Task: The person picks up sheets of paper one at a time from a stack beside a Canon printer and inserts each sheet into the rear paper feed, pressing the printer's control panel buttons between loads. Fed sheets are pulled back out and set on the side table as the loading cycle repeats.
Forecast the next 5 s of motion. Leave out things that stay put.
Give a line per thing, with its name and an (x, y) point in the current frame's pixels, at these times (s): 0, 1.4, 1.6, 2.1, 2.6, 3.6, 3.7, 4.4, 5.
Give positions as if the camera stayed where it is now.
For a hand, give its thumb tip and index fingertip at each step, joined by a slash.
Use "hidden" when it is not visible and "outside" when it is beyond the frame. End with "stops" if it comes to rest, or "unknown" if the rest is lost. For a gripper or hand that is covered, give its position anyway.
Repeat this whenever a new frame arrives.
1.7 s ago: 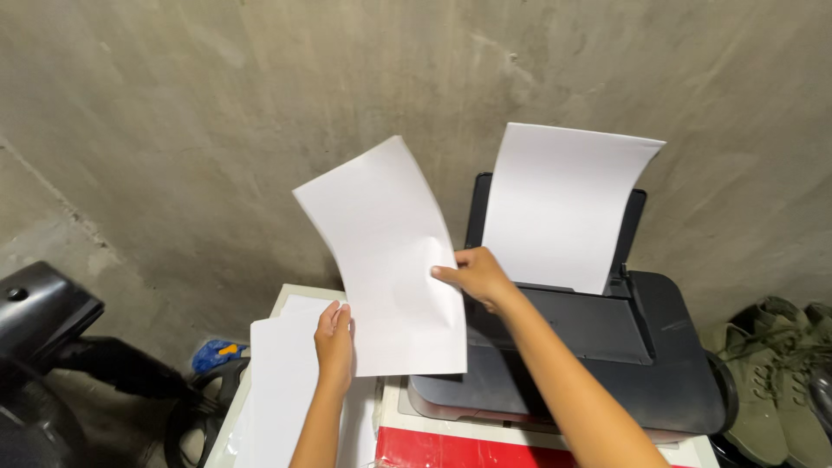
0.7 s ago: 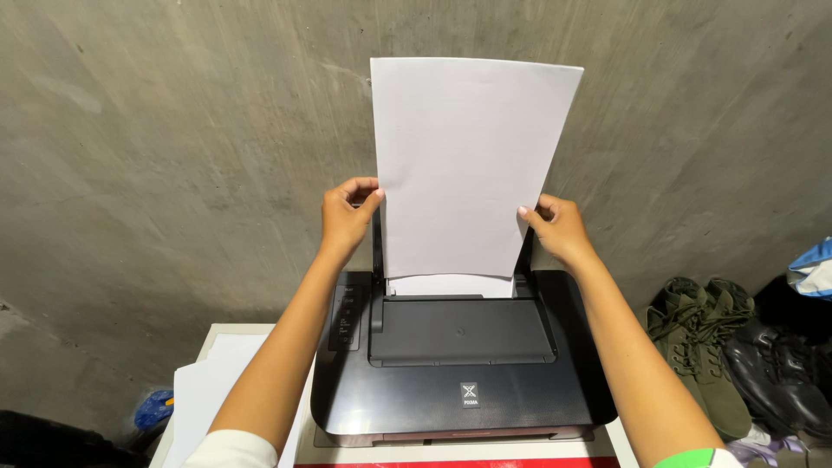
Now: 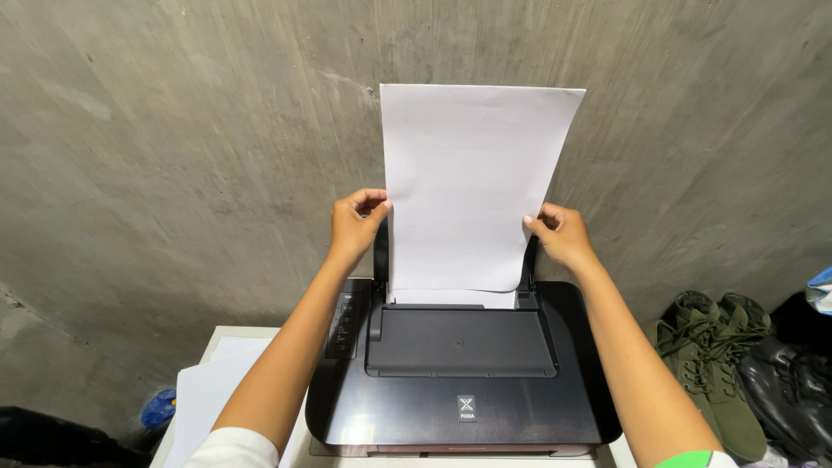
white paper sheet: (468, 190) (457, 231) (456, 232) (455, 232) (454, 232) (463, 244) (462, 245) (461, 240) (455, 237)
left hand: (389, 203)/(387, 198) (387, 249)/(386, 245) (386, 248)/(385, 244) (388, 249)/(381, 235) (400, 230)/(392, 219) (398, 203)/(407, 165) (395, 205)/(405, 169) (405, 243)/(396, 226) (400, 260)/(392, 240)
right hand: (524, 219)/(524, 221) (510, 269)/(513, 275) (511, 269)/(511, 270) (510, 268)/(516, 265) (508, 229)/(525, 225) (540, 212)/(537, 175) (543, 209)/(545, 177) (514, 231)/(511, 226) (506, 244)/(504, 232)

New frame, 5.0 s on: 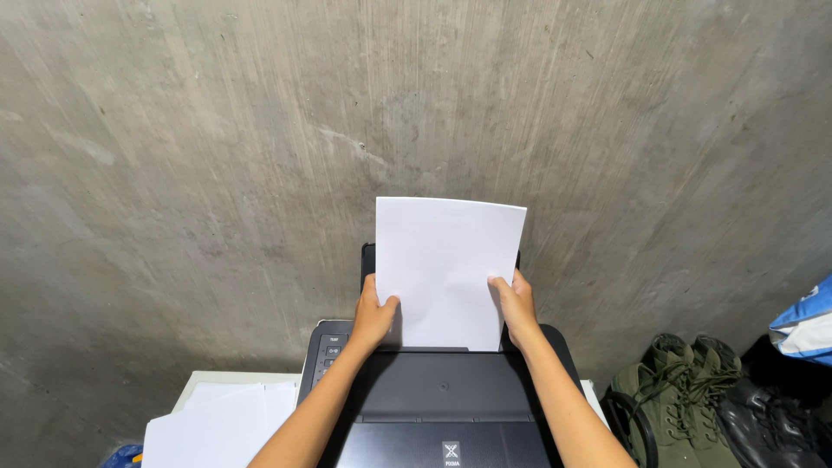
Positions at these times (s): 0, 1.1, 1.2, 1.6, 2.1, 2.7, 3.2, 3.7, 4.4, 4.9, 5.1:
white paper sheet: (204, 439) (204, 439) (204, 439) (204, 439) (204, 439) outside outside (146, 439) (353, 371) (436, 331) (450, 265)
left hand: (393, 295)/(384, 276) (265, 332)/(264, 318) (246, 354)/(243, 343) (261, 445)/(248, 444) outside/(272, 458) outside/(274, 458) outside (274, 432)/(269, 432) (331, 351)/(329, 338) (379, 323)/(377, 312) (384, 259)/(388, 249)
right hand: (492, 279)/(490, 267) (415, 300)/(420, 286) (382, 313)/(384, 299) (288, 388)/(287, 380) (288, 385)/(290, 378) (286, 386)/(290, 382) (281, 411)/(280, 402) (274, 414)/(269, 410) (441, 339)/(445, 317) (495, 322)/(501, 323) (506, 273)/(508, 276)

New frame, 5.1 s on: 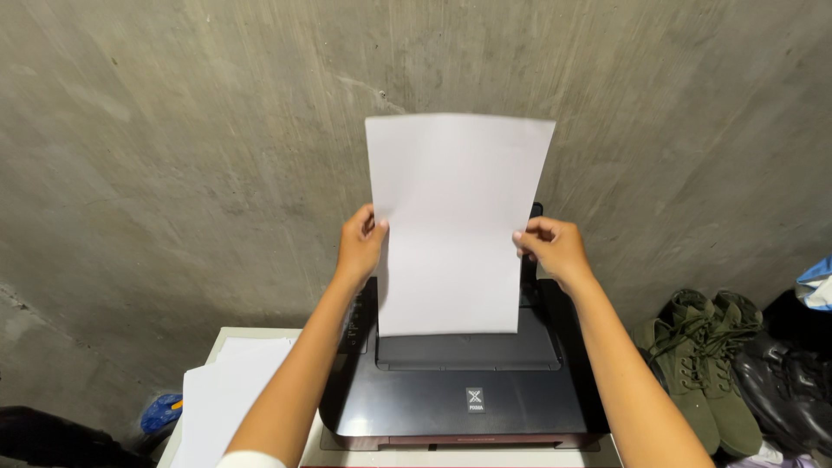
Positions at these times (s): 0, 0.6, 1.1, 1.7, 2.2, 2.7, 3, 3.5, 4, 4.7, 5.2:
white paper sheet: (454, 225) (473, 193) (469, 220) (459, 229) (455, 231) (458, 233) (457, 233) (456, 232) (458, 229) (458, 221) (458, 221)
left hand: (387, 221)/(390, 212) (402, 195)/(408, 187) (402, 205)/(409, 197) (397, 240)/(402, 234) (383, 239)/(377, 224) (399, 241)/(394, 227) (395, 245)/(392, 225) (401, 253)/(388, 230) (393, 256)/(387, 240) (359, 259)/(360, 249) (254, 332)/(258, 322)
right hand: (514, 235)/(516, 238) (533, 213)/(533, 217) (530, 224)/(530, 224) (513, 252)/(513, 254) (516, 245)/(524, 233) (506, 235)/(521, 222) (503, 243)/(521, 228) (501, 244)/(516, 235) (516, 253)/(520, 244) (507, 257)/(517, 244) (401, 271)/(403, 256)

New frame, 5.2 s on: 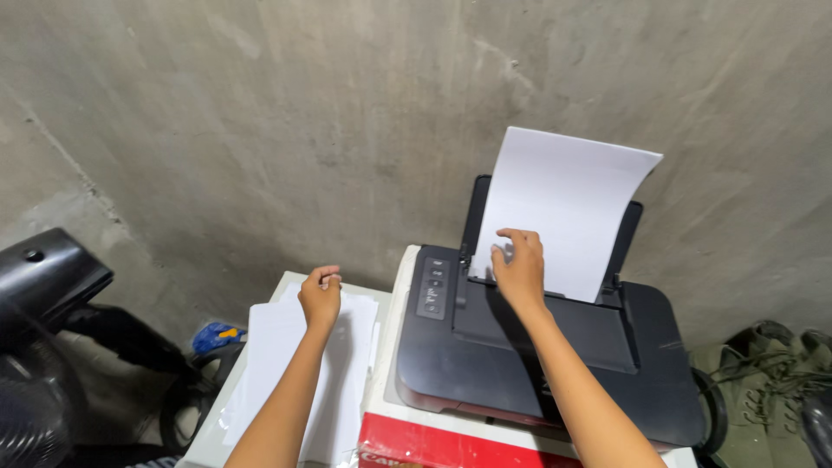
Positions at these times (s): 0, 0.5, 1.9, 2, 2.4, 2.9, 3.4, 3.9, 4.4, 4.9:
white paper sheet: (276, 377) (276, 377) (286, 382) (280, 377) (327, 271) (475, 270) (573, 255) (649, 218) (650, 179) (624, 191)
left hand: (332, 279)/(336, 271) (337, 369)/(325, 362) (346, 381)/(342, 387) (345, 364)/(342, 371) (382, 306)/(374, 309) (409, 267)/(378, 248) (467, 238)/(463, 227) (519, 221)/(514, 217) (524, 157)/(521, 153) (510, 157)/(509, 152)
right hand: (495, 248)/(498, 234) (389, 288)/(387, 279) (396, 290)/(393, 286) (390, 294)/(388, 287) (364, 281)/(377, 272) (501, 266)/(505, 261) (581, 259)/(582, 254) (662, 229)/(662, 218) (647, 216)/(650, 208) (624, 216)/(626, 213)

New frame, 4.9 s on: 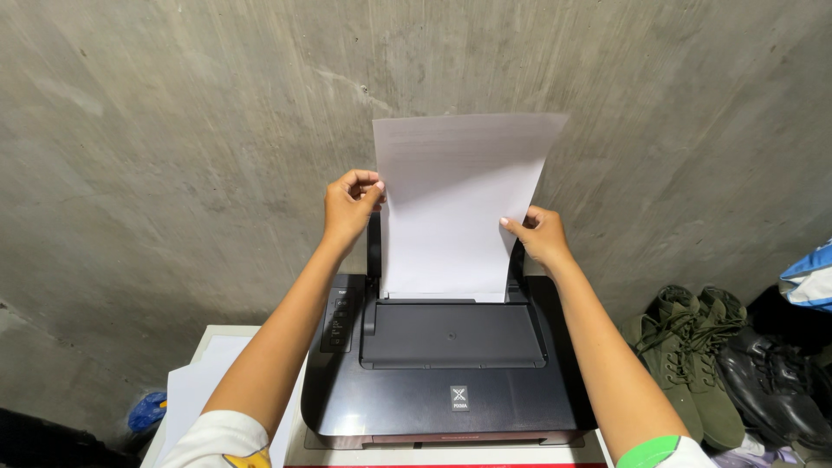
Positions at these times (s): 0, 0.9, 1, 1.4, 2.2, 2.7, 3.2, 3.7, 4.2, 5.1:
white paper sheet: (452, 211) (450, 230) (451, 230) (446, 230) (446, 232) (447, 233) (448, 231) (451, 232) (448, 223) (448, 223)
white paper sheet: (192, 396) (192, 396) (192, 396) (192, 396) (192, 396) (192, 396) (192, 396) (192, 396) (192, 396) (188, 457)
left hand: (381, 185)/(381, 180) (382, 230)/(382, 226) (384, 228)/(383, 224) (373, 229)/(365, 217) (381, 247)/(373, 233) (380, 258)/(379, 247) (380, 268)/(377, 254) (374, 267)/(372, 256) (259, 320)/(261, 312) (307, 437)/(274, 420)
right hand: (501, 221)/(505, 217) (496, 265)/(501, 266) (496, 265)/(499, 263) (496, 261)/(516, 245) (493, 255)/(511, 238) (498, 261)/(508, 248) (498, 266)/(510, 250) (495, 265)/(519, 244) (374, 293)/(376, 275) (298, 336)/(300, 330)

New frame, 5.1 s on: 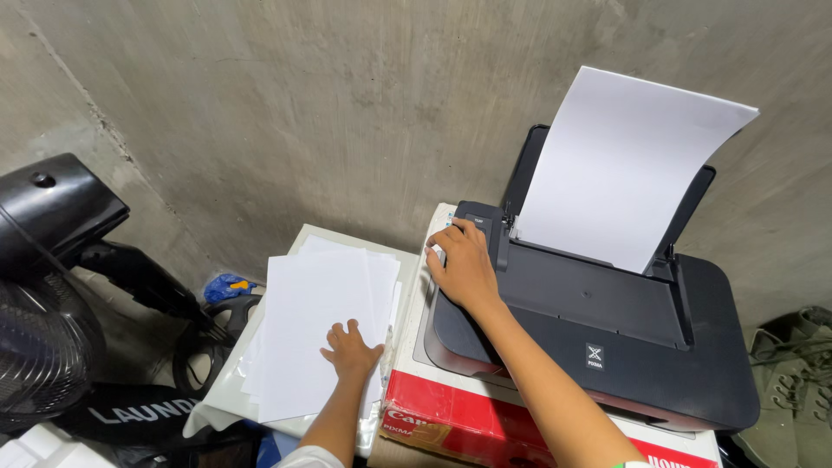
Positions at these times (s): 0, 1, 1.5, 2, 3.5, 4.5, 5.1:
white paper sheet: (316, 335) (339, 309) (453, 230) (619, 220) (764, 148) (678, 185) (681, 191)
left hand: (382, 349)/(353, 324) (390, 296)/(387, 299) (413, 239)/(398, 219) (502, 208)/(497, 192) (585, 121)/(586, 112) (541, 175)/(543, 170) (541, 182)/(540, 173)
right hand: (430, 253)/(431, 248) (401, 260)/(409, 247) (473, 217)/(479, 213) (619, 233)/(616, 232) (717, 179)/(718, 184) (665, 222)/(667, 232) (666, 235)/(667, 234)

